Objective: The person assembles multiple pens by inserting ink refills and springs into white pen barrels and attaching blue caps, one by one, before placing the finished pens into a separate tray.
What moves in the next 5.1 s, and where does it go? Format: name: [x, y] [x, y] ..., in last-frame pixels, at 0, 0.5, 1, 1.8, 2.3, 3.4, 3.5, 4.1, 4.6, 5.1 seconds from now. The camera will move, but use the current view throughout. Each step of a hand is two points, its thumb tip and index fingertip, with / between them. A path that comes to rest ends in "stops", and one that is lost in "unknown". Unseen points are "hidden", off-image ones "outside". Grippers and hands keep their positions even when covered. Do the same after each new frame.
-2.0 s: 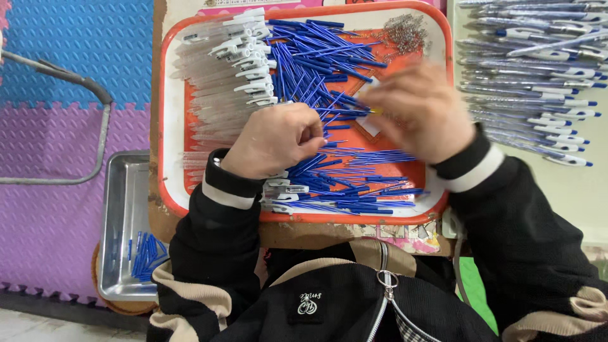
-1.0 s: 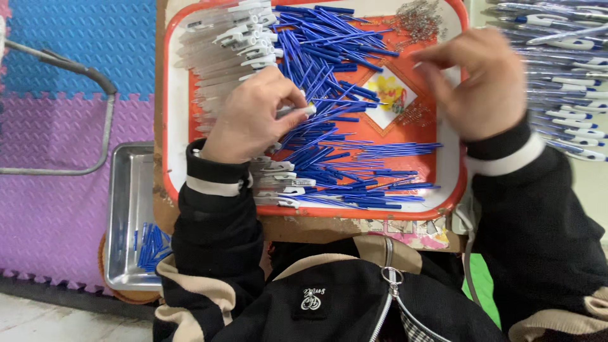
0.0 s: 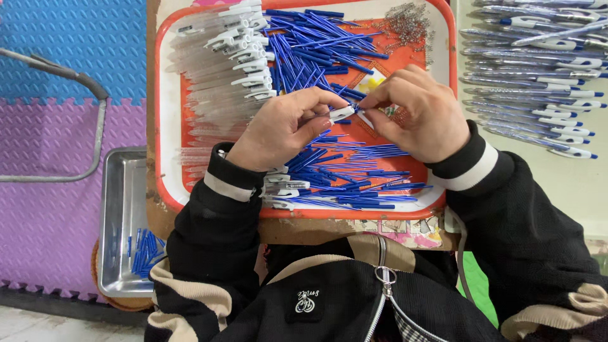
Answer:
clear pen barrel with white clip: [337, 115] [339, 119] [323, 86] [328, 94] [334, 100] [332, 100] [331, 99] [331, 98] stops
blue pen cap: hidden hidden hidden hidden hidden hidden hidden [356, 98] [361, 84] [364, 86]
left hand: [330, 118]/[346, 106] [331, 121]/[348, 108] [307, 93]/[331, 70] [315, 102]/[337, 80] [320, 108]/[343, 88] [318, 109]/[341, 89] [318, 107]/[341, 88] [319, 106]/[340, 85] [316, 104]/[336, 82] [313, 103]/[337, 84]
right hand: [368, 109]/[369, 110] [365, 110]/[359, 111] [356, 111]/[356, 106] [436, 64]/[427, 56] [439, 55]/[433, 46] [358, 92]/[360, 82] [364, 85]/[364, 85] [364, 102]/[367, 96] [380, 91]/[375, 90] [383, 88]/[380, 91]

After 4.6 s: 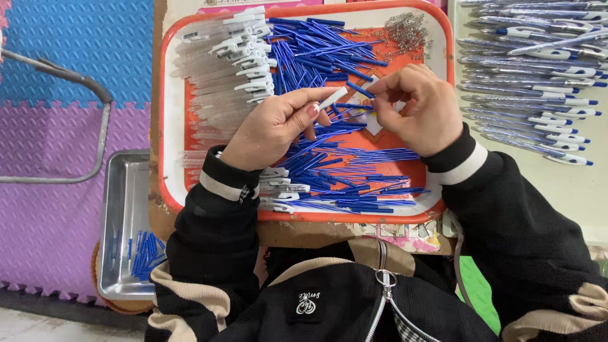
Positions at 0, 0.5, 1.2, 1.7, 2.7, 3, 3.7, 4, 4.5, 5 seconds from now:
clear pen barrel with white clip: [330, 100] [323, 101] [335, 115] [334, 116] [332, 120] [335, 116] [337, 113] [338, 113] [347, 109] [352, 124]
blue pen cap: [361, 90] [364, 92] [373, 95] [367, 101] [363, 106] [369, 103] [382, 94] [382, 96] hidden hidden
left hand: [316, 109]/[337, 88] [314, 109]/[337, 90] [323, 121]/[344, 107] [323, 122]/[344, 113] [324, 124]/[347, 115] [328, 120]/[349, 107] [323, 126]/[349, 113] [323, 128]/[345, 116] [326, 123]/[347, 113] [339, 129]/[347, 121]
right hand: [379, 97]/[374, 96] [382, 94]/[379, 97] [384, 88]/[392, 82] [380, 90]/[384, 93] [372, 95]/[378, 104] [366, 98]/[371, 103] [385, 88]/[381, 88] [382, 89]/[382, 92] [385, 90]/[385, 90] [354, 122]/[352, 109]

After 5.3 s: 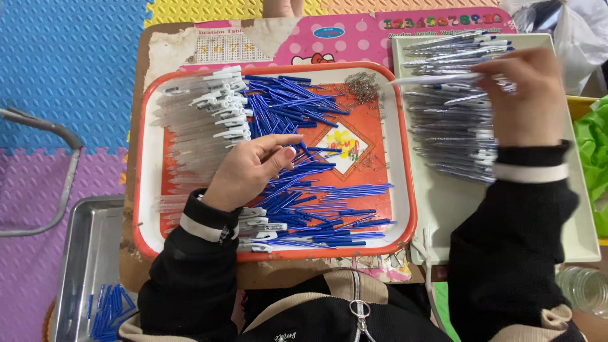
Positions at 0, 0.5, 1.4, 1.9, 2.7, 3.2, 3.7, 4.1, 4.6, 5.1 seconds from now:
clear pen barrel with white clip: [437, 79] [437, 97] stops
clear pen barrel with white clip: hidden hidden [269, 136] [295, 144] [301, 151] [298, 147] [314, 160] [314, 158] [310, 153] [291, 133]
small metal spring: hidden hidden hidden hidden [361, 128] [350, 131] [330, 146] [330, 147] [320, 141] hidden
left hand: [292, 151]/[303, 140] [263, 130]/[274, 123] [274, 139]/[281, 125] [286, 152]/[301, 128] [292, 159]/[306, 138] [293, 155]/[305, 131] [306, 168]/[320, 146] [305, 166]/[320, 145] [300, 163]/[315, 141] [281, 143]/[297, 124]
right hand: [477, 78]/[476, 67] [464, 87]/[463, 63] [382, 117]/[389, 114] [383, 158]/[388, 150] [364, 123]/[373, 125] [357, 128]/[365, 132] [338, 147]/[345, 143] [338, 148]/[344, 143] [330, 152]/[324, 143] [313, 166]/[313, 161]

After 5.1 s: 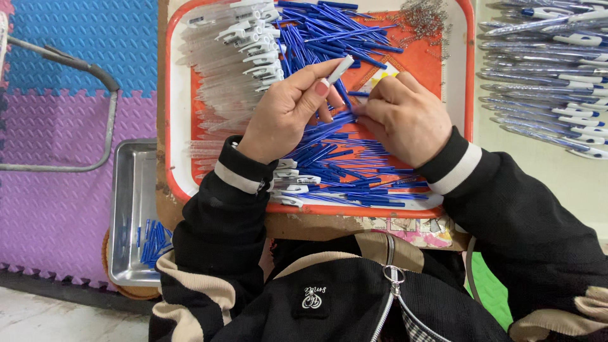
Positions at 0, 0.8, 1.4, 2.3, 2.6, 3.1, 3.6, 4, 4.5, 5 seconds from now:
clear pen barrel with white clip: [337, 71] [358, 103] [360, 103] [346, 84] [353, 92] [358, 103] [358, 102] [356, 103] [356, 107] [376, 84]
thin blue ink refill: hidden [438, 53] [422, 60] hidden hidden hidden hidden hidden hidden hidden
blue pen cap: [359, 94] [359, 94] [359, 94] [376, 90] [399, 62] [404, 76] [387, 84] [381, 91] [380, 95] [421, 62]
left hand: [325, 83]/[345, 61] [342, 109]/[364, 96] [345, 111]/[368, 97] [333, 93]/[353, 71] [337, 101]/[359, 84] [342, 110]/[364, 94] [343, 109]/[364, 94] [341, 110]/[361, 99] [342, 112]/[363, 97] [343, 107]/[359, 91]
right hand: [356, 115]/[356, 110] [424, 58]/[498, 0] [407, 69]/[463, 20] [393, 85]/[395, 91] [397, 88]/[398, 43] [402, 76]/[412, 55] [401, 75]/[394, 69] [391, 80]/[391, 84] [391, 87]/[390, 85] [439, 49]/[430, 46]

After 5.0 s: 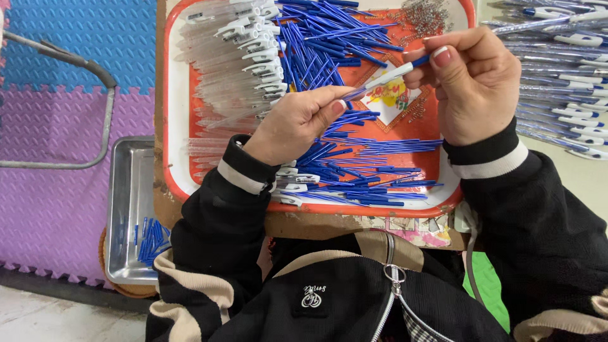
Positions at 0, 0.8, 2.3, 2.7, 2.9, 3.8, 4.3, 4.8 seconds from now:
clear pen barrel with white clip: [375, 83] [375, 85] [378, 82] [364, 94] [453, 47] hidden hidden hidden
blue pen cap: [421, 61] [423, 63] hidden [413, 80] hidden hidden hidden hidden
left hand: [342, 106]/[358, 89] [344, 111]/[366, 100] [347, 106]/[365, 95] [332, 92]/[349, 68] [338, 97]/[351, 63] [346, 124]/[340, 115] [347, 122]/[336, 121] [349, 102]/[344, 95]
right hand: [440, 48]/[430, 45] [430, 59]/[412, 51] [424, 61]/[429, 60] [401, 87]/[408, 69] [525, 11]/[536, 11] [404, 82]/[402, 75] [380, 97]/[387, 92] [359, 117]/[365, 101]

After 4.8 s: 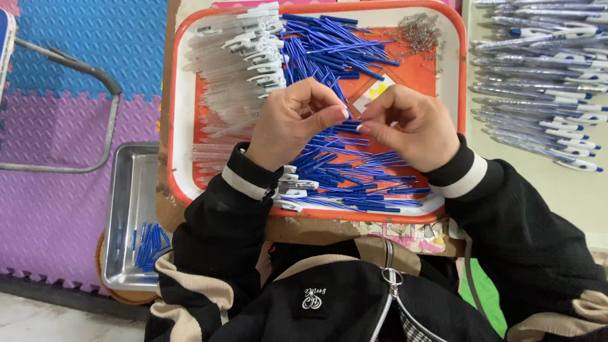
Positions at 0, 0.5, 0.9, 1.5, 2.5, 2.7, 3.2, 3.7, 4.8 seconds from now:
clear pen barrel with white clip: hidden hidden [266, 147] [297, 115] [378, 101] [376, 102] [371, 100] [365, 89] [358, 88]
small metal spring: [353, 120] [374, 98] [390, 80] [416, 53] [397, 82] [391, 85] hidden hidden hidden
left hand: [350, 111]/[345, 104] [363, 135]/[364, 118] [260, 150]/[258, 142] [300, 120]/[292, 120] [370, 108]/[394, 80] [364, 110]/[387, 88] [360, 108]/[379, 87] [356, 99]/[374, 68] [345, 97]/[365, 77]
right hand: [359, 125]/[364, 111] [354, 140]/[358, 130] [360, 124]/[365, 118] [436, 62]/[432, 57] [407, 82]/[411, 71] [397, 88]/[402, 76] [392, 95]/[389, 80] [388, 93]/[390, 88] [429, 60]/[430, 67]

